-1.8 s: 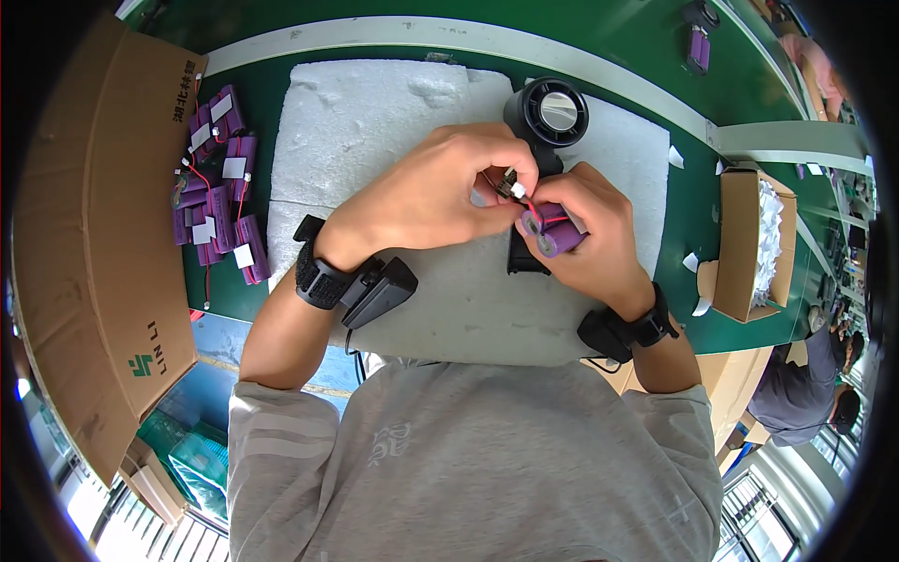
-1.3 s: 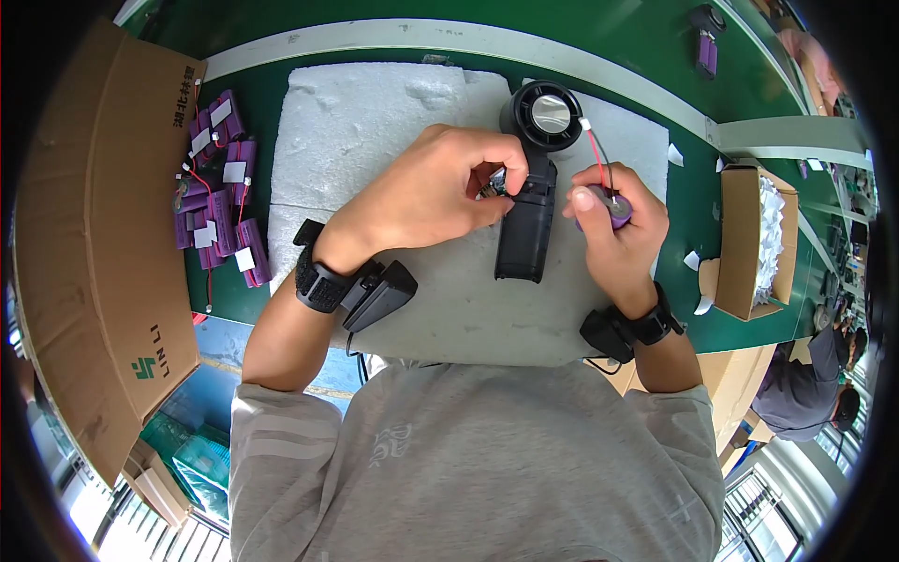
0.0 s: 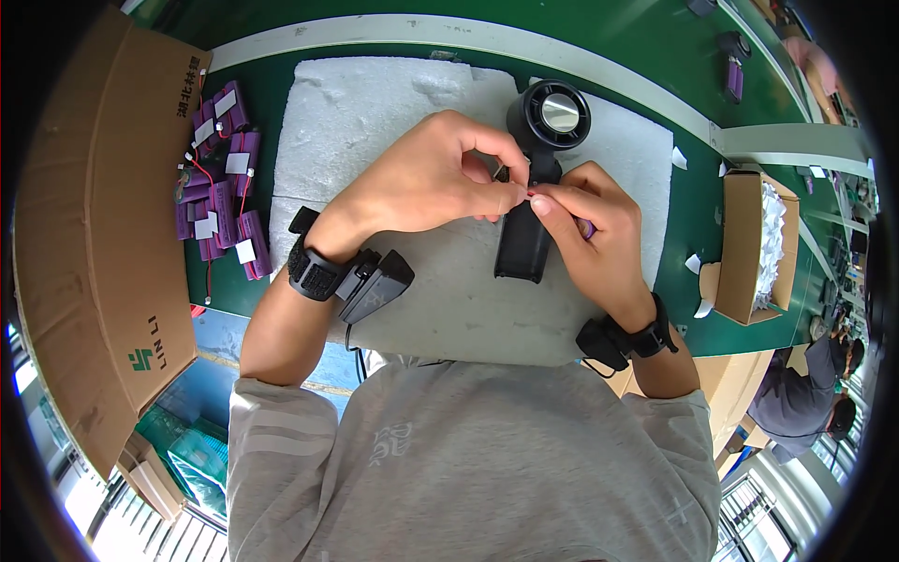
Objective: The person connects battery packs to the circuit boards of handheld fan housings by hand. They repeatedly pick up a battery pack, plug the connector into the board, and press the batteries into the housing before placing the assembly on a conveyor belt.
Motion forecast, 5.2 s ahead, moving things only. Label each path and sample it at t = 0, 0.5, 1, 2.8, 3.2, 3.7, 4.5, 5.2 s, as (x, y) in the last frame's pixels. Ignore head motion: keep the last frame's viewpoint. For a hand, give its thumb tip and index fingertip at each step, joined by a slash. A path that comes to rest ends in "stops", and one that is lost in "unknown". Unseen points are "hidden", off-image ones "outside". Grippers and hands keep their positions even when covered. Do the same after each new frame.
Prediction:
small green circuit board: (503, 174) (507, 171) (508, 170) (547, 183) (550, 179) (552, 184) (541, 176) (547, 180)
left hand: (516, 202)/(519, 192) (512, 205)/(524, 186) (498, 205)/(529, 177) (516, 197)/(552, 164) (510, 186)/(543, 164) (515, 188)/(541, 172) (529, 203)/(538, 175) (519, 205)/(517, 192)
right hand: (535, 201)/(534, 192) (532, 203)/(531, 190) (531, 207)/(528, 194) (542, 195)/(559, 157) (541, 190)/(559, 160) (544, 195)/(553, 158) (545, 185)/(556, 163) (552, 186)/(562, 175)

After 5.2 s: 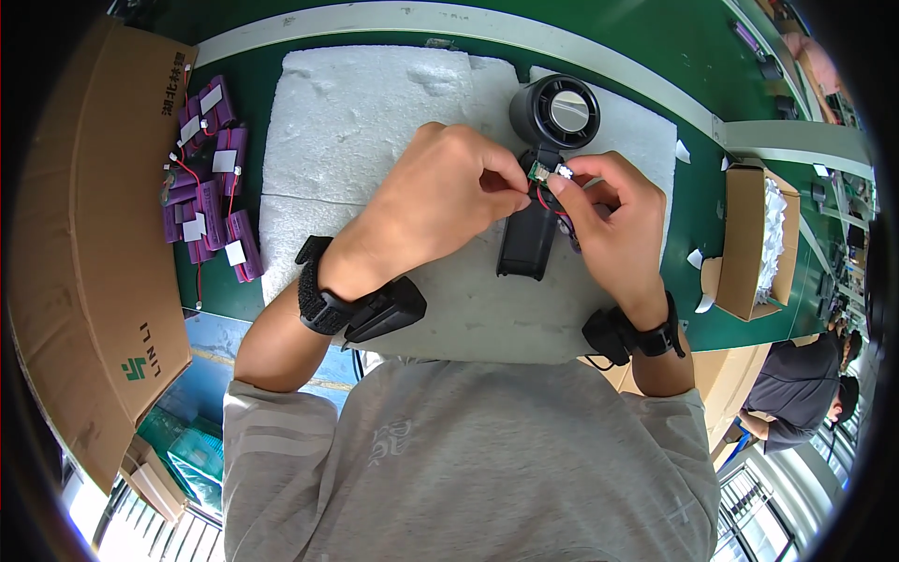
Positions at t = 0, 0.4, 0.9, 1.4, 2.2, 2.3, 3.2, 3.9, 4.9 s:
black handheld fan housing: (542, 166) (541, 169) (544, 167) (542, 167) (544, 170) (540, 168) (533, 143) stops
purple battery pack: (576, 222) (578, 225) (578, 224) (582, 221) (580, 228) (576, 231) (581, 200) stops
small green circuit board: (548, 173) (547, 174) (535, 180) (535, 178) (547, 191) (544, 192) (531, 156) stops
left hand: (520, 200)/(517, 185) (513, 195)/(506, 170) (519, 202)/(516, 164) (519, 200)/(516, 165) (528, 182)/(556, 177) (527, 184)/(555, 179) (497, 166)/(547, 151) (501, 177)/(541, 154) (504, 172)/(541, 150)
right hand: (554, 179)/(563, 168) (558, 184)/(562, 166) (553, 188)/(550, 164) (554, 186)/(553, 165) (541, 227)/(562, 194) (541, 238)/(562, 196) (592, 227)/(604, 208) (590, 226)/(596, 222) (607, 213)/(611, 198)

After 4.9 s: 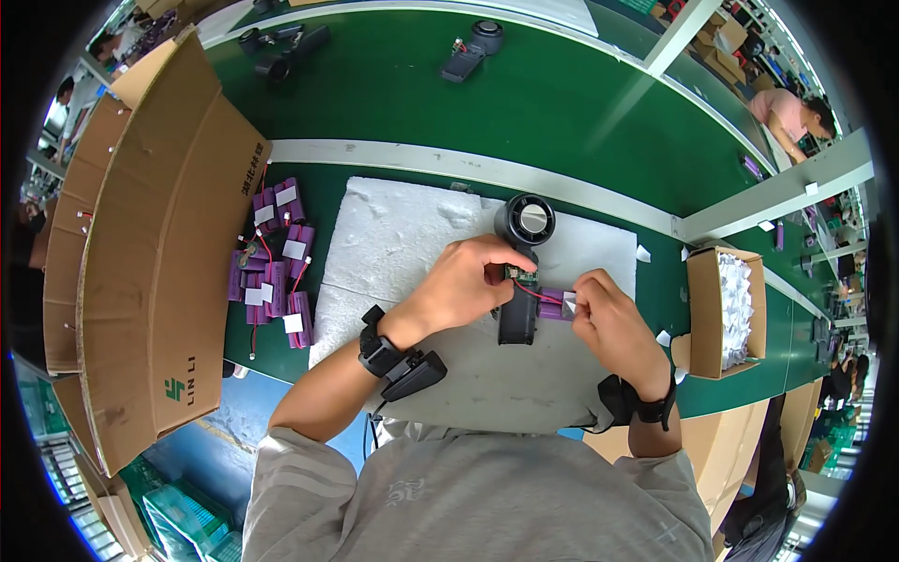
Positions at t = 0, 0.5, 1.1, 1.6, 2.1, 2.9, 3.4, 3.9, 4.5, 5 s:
purple battery pack: (562, 305) (561, 307) (563, 332) (556, 341) (522, 339) (517, 333) (518, 327) (517, 326) (522, 329) (530, 313)
left hand: (503, 286)/(530, 268) (509, 293)/(531, 273) (501, 297)/(526, 270) (510, 293)/(529, 270) (511, 291)/(528, 275) (509, 291)/(526, 276) (508, 286)/(528, 276) (510, 318)/(526, 283) (516, 323)/(536, 283) (522, 305)/(541, 262)
right hand: (582, 312)/(583, 300) (595, 317)/(602, 268) (566, 366)/(539, 295) (563, 380)/(541, 303) (526, 365)/(519, 308) (521, 366)/(517, 316) (523, 356)/(526, 329) (523, 352)/(532, 328) (518, 358)/(523, 299) (523, 346)/(526, 285)

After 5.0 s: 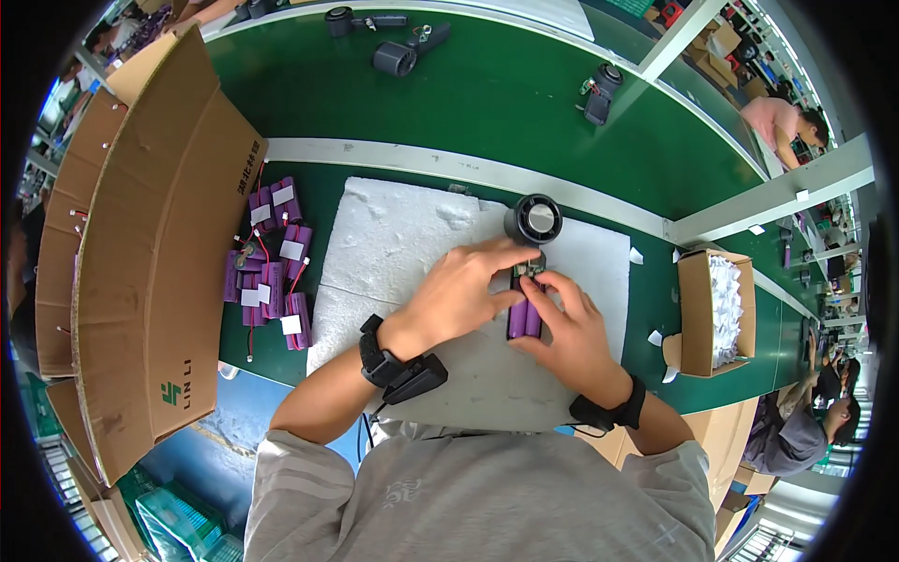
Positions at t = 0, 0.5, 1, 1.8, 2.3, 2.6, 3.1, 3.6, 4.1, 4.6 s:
black handheld fan housing: (530, 260) (574, 70) stops
purple battery pack: (525, 312) (641, 142) stops
black handheld fan housing: (601, 94) (601, 94) (580, 173) (540, 278) stops
purple battery pack: (285, 200) (285, 200) (287, 197) (551, 323) (560, 306) (542, 311) (542, 325) (548, 325) (548, 326) (583, 306)
small green circuit board: (587, 87) (575, 128) (562, 169) (543, 244) (527, 297) (527, 286) (527, 280) stops
left hand: (521, 304)/(540, 262) outside (291, 209)/(282, 187) (524, 329)/(524, 308) (515, 317)/(524, 279) (511, 306)/(515, 283) (510, 304)/(521, 284) (507, 301)/(522, 292) (498, 295)/(525, 292) (510, 299)/(527, 290)
right hand: (520, 344)/(524, 284) (593, 121)/(605, 103) (596, 214)/(594, 201) (538, 305)/(569, 271) (535, 307)/(552, 298) (530, 302)/(547, 296) (527, 313)/(535, 302) (530, 314)/(535, 301) (527, 314)/(537, 305) (543, 307)/(561, 301)

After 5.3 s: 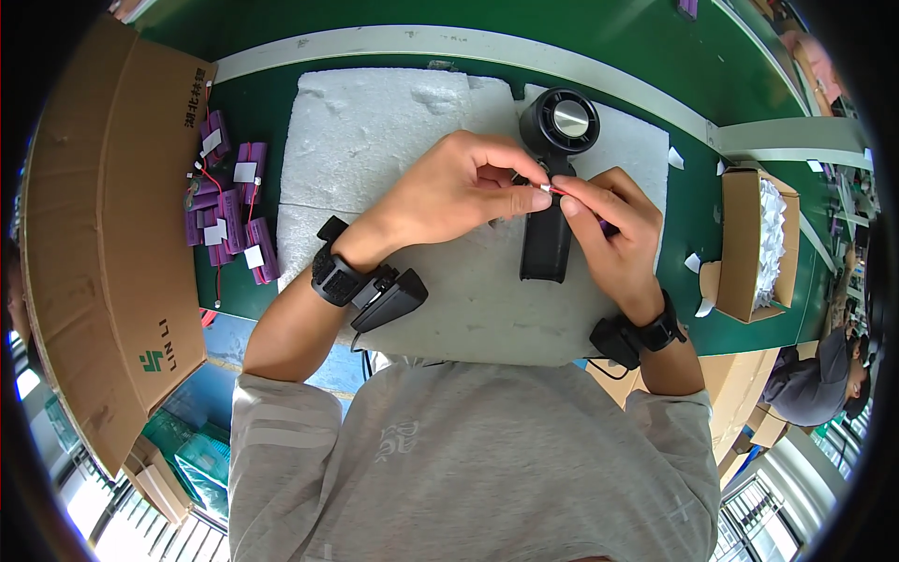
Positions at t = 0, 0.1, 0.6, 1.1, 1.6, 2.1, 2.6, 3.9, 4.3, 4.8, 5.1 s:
purple battery pack: (607, 226) (603, 225) (591, 228) (584, 236) (585, 235) (581, 236) (589, 220) (582, 214) (582, 231) stops
small green circuit board: (521, 180) (520, 179) (520, 182) (527, 182) (527, 179) (531, 181) (546, 187) (553, 195) (549, 192) (562, 203) (555, 198)
black handheld fan housing: hidden hidden hidden hidden hidden hidden (691, 12) (691, 12) (691, 12) (705, 42) (708, 62)
left hand: (538, 205)/(542, 194) (536, 205)/(540, 195) (528, 204)/(543, 183) (521, 208)/(549, 177) (517, 206)/(540, 174) (519, 205)/(543, 176) (517, 197)/(556, 167) (519, 202)/(538, 183) (511, 194)/(532, 177) (530, 203)/(551, 189) (522, 207)/(545, 189)
right hand: (562, 203)/(560, 188) (561, 201)/(561, 188) (552, 205)/(552, 195) (546, 215)/(544, 206) (546, 211)/(543, 199) (543, 212)/(541, 201) (552, 198)/(566, 184) (541, 200)/(552, 173) (619, 133)/(626, 107) (693, 17)/(712, 7) outside

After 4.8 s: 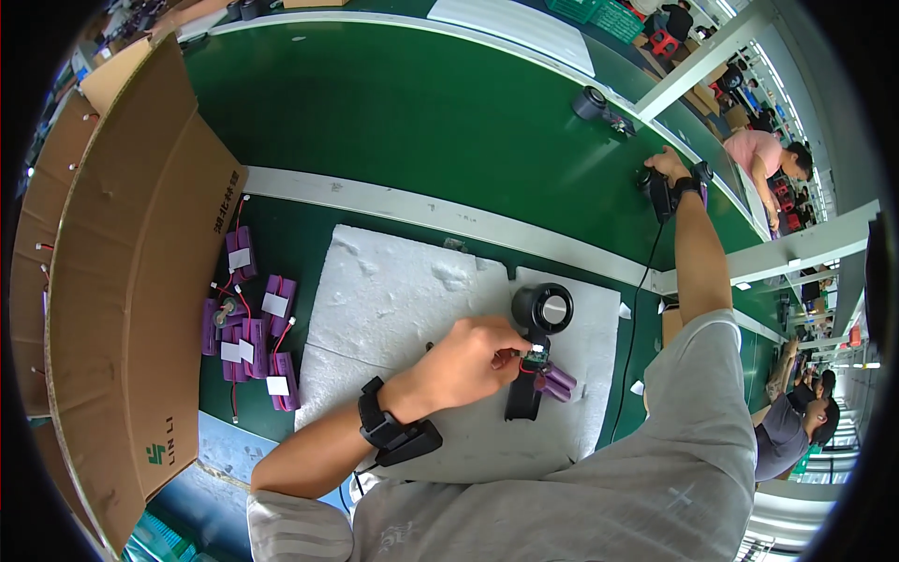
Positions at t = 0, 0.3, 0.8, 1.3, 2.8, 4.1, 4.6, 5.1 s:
black handheld fan housing: (650, 180) (652, 201) (652, 251) (644, 326) (635, 370) stops
black handheld fan housing: (601, 110) (592, 104) (607, 157) (650, 350) (653, 382) stops
right hand: (643, 157)/(659, 141) (621, 137)/(616, 111) (624, 160)/(621, 150) (663, 311)/(660, 296) (529, 356)/(539, 341) (534, 356)/(543, 341) (536, 348)/(550, 338) (537, 416)/(546, 366)

